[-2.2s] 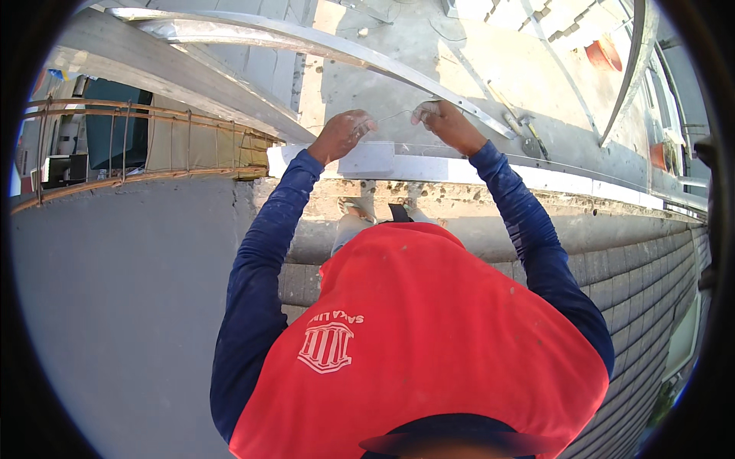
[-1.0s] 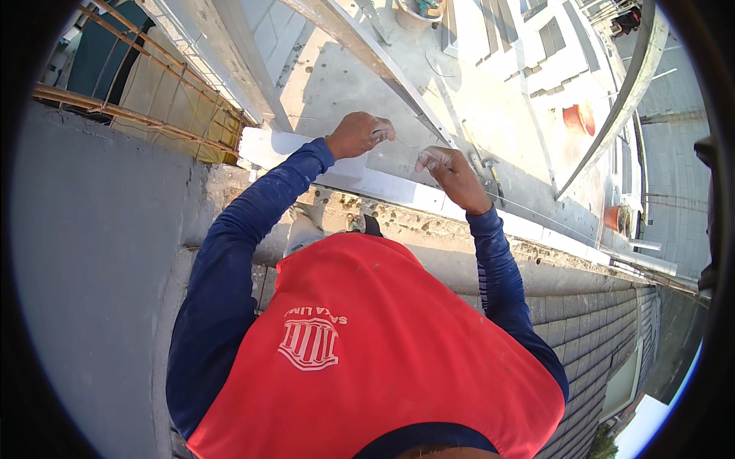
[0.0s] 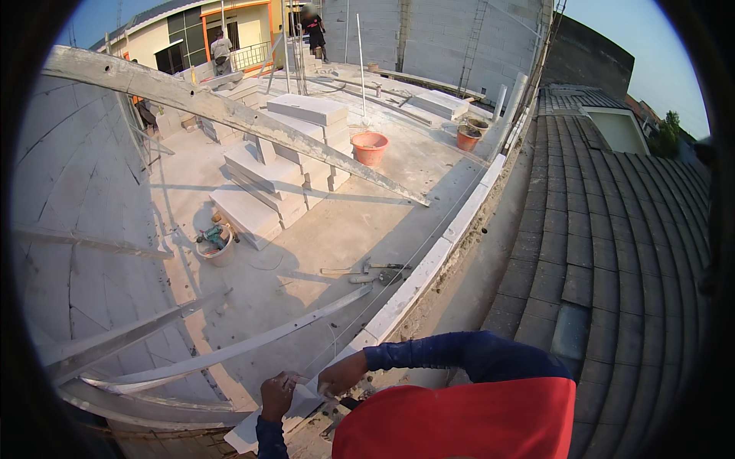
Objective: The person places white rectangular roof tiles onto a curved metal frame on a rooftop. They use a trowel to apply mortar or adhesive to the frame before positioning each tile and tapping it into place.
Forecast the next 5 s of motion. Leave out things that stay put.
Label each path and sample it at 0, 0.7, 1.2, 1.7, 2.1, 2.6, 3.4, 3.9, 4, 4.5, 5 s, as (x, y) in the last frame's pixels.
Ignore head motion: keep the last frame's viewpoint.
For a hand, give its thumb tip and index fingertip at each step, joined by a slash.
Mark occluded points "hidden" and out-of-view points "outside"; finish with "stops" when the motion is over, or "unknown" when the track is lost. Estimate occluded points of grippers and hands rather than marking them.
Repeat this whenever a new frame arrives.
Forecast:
thin white string line: (312, 376) (298, 365) (303, 362) (311, 360) (295, 369) (316, 379) (288, 366) (296, 352) (297, 353) (307, 370) (314, 385)
left hand: (296, 379)/(296, 378) (302, 387)/(301, 385) (305, 385)/(303, 382) (311, 382)/(311, 380) (300, 369)/(296, 366) (298, 368)/(294, 365) (293, 377)/(292, 374) (297, 361)/(290, 356) (298, 361)/(289, 357) (305, 376)/(297, 373) (315, 390)/(300, 382)
right hand: (331, 392)/(334, 394) (306, 354)/(306, 353) (306, 349)/(308, 345) (314, 350)/(314, 349) (310, 370)/(314, 373) (343, 390)/(347, 393) (280, 357)/(286, 359) (299, 341)/(295, 348) (302, 343)/(296, 349) (313, 368)/(321, 372) (325, 382)/(335, 388)

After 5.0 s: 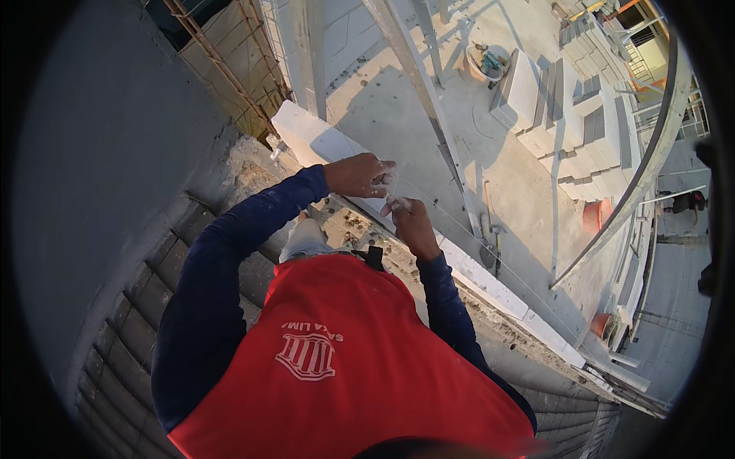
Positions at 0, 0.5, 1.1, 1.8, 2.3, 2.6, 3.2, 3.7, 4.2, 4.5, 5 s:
thin white string line: (388, 193) (346, 197) (322, 188) (300, 126) (309, 119) (310, 105) (345, 95) (357, 142) (377, 165) (382, 170) (325, 123)
left hand: (381, 195)/(388, 177) (342, 161)/(334, 151) (288, 183)/(292, 194) (254, 132)/(254, 139) (261, 98)/(263, 109) (286, 67)/(289, 75) (366, 74)/(356, 79) (318, 53)/(323, 58) (305, 58)/(306, 59) (309, 67)/(307, 60) (292, 56)/(295, 65)
right hand: (396, 206)/(387, 217) (364, 223)/(358, 233) (348, 194)/(360, 170) (334, 140)/(339, 123) (339, 119)/(342, 115) (338, 122)/(338, 116) (337, 99)/(332, 97) (360, 154)/(363, 151) (390, 178)/(401, 182) (398, 182)/(403, 182) (342, 141)/(346, 138)

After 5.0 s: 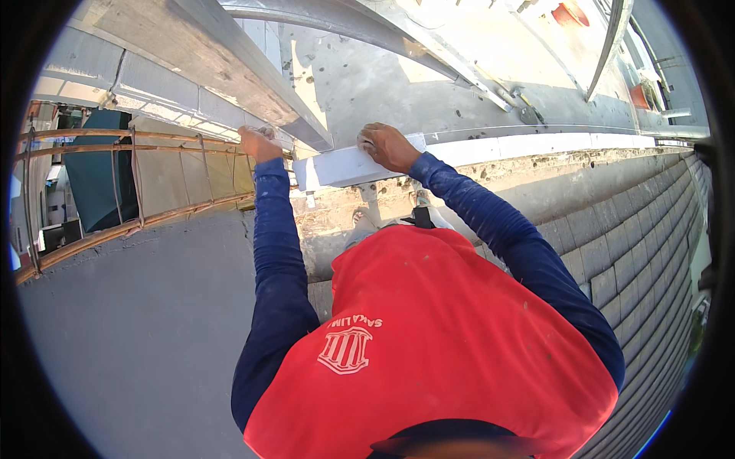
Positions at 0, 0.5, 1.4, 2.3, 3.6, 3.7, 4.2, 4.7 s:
thin white string line: (333, 146) (325, 146) (336, 135) (345, 107) (327, 154) (324, 160) (289, 160) (304, 150)
left hand: (242, 126)/(252, 129) (235, 126)/(246, 128) (267, 92)/(269, 101) (362, 86)/(362, 93) (339, 150)/(325, 130) (339, 150)/(325, 130) (320, 152)/(319, 138) (319, 153)/(313, 154)
right hand: (365, 147)/(365, 142) (355, 149)/(351, 142) (334, 155)/(332, 134) (347, 116)/(344, 119) (360, 151)/(356, 146) (356, 156)/(353, 151) (313, 161)/(314, 158) (297, 156)/(302, 149)

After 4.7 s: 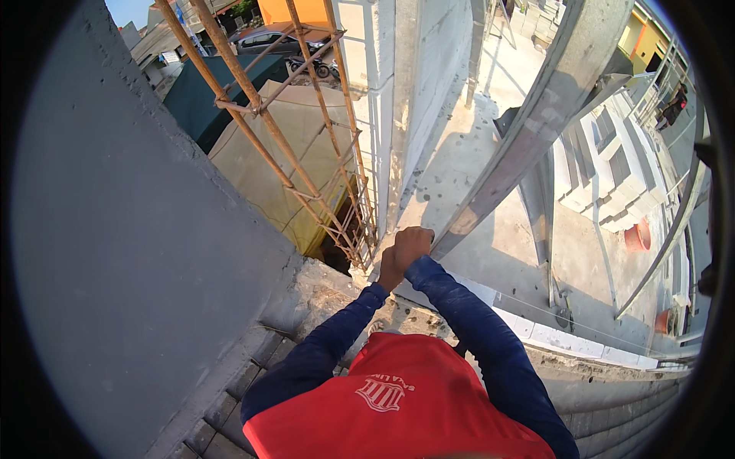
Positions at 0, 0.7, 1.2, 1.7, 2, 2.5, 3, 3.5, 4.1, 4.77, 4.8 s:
white rectangular block: (448, 291) (448, 291) (449, 288) (437, 285) (440, 287) (439, 287) (438, 286) (439, 292) (447, 286) (418, 274) (418, 274)
thin white string line: (430, 250) (440, 259) (515, 304) stops
left hand: (414, 258)/(409, 255) (419, 272)/(411, 250) (410, 258)/(411, 244) (383, 249)/(377, 248) (389, 248)/(389, 252) (388, 248)/(388, 252) (372, 252)/(379, 254) (379, 325)/(384, 329) (397, 268)/(401, 271) (364, 262)/(374, 263) (364, 262)/(374, 262)
right hand: (400, 249)/(407, 246) (389, 236)/(398, 234) (474, 315)/(491, 311) (467, 313)/(482, 292) (465, 314)/(486, 291) (466, 313)/(483, 291) (470, 315)/(489, 295) (474, 316)/(484, 313) (496, 301)/(491, 302) (461, 291)/(461, 295) (462, 291)/(462, 295)

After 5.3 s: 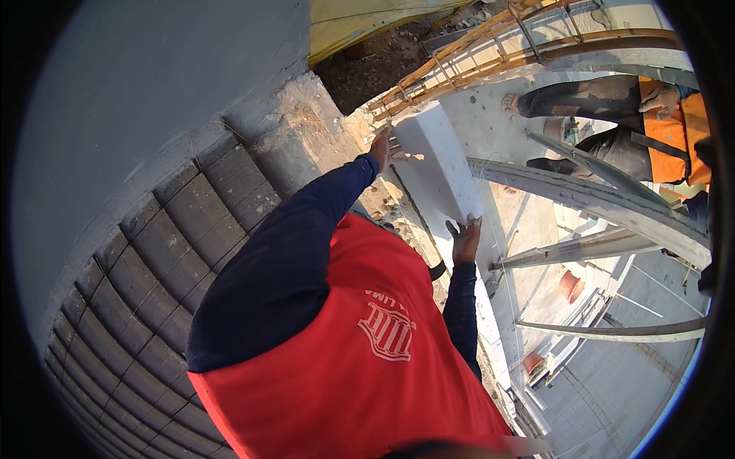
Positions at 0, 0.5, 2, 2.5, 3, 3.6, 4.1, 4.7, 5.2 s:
left hand: (388, 126)/(397, 130) (397, 131)/(406, 134) outside outside/(592, 2) outside/(598, 1) outside/(576, 2) (578, 4)/(588, 8) (584, 5)/(605, 17) (585, 11)/(606, 16)
right hand: (474, 218)/(471, 207) (475, 218)/(472, 205) (464, 204)/(463, 200) (465, 203)/(463, 198) (466, 216)/(460, 208) (470, 219)/(464, 211) (467, 219)/(460, 211) (462, 210)/(457, 206) (461, 209)/(456, 204)

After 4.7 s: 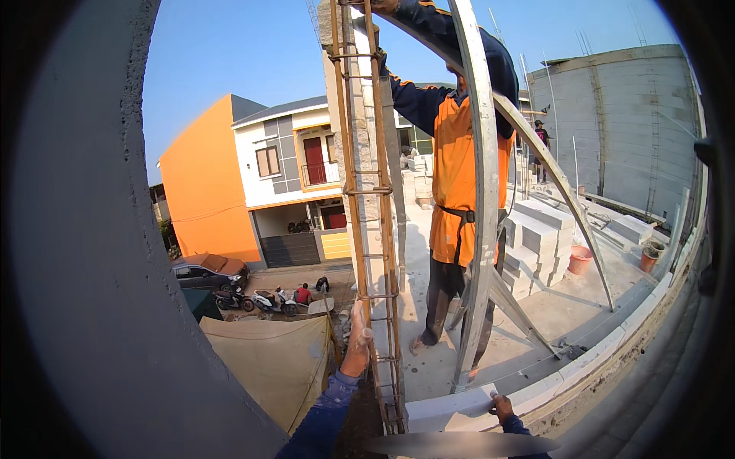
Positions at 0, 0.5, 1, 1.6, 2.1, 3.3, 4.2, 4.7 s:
left hand: (364, 325)/(367, 294) (367, 327)/(367, 292) (359, 329)/(354, 290) (354, 328)/(353, 291) (359, 326)/(354, 286) (356, 325)/(357, 285) (359, 326)/(359, 283) (367, 328)/(361, 290)

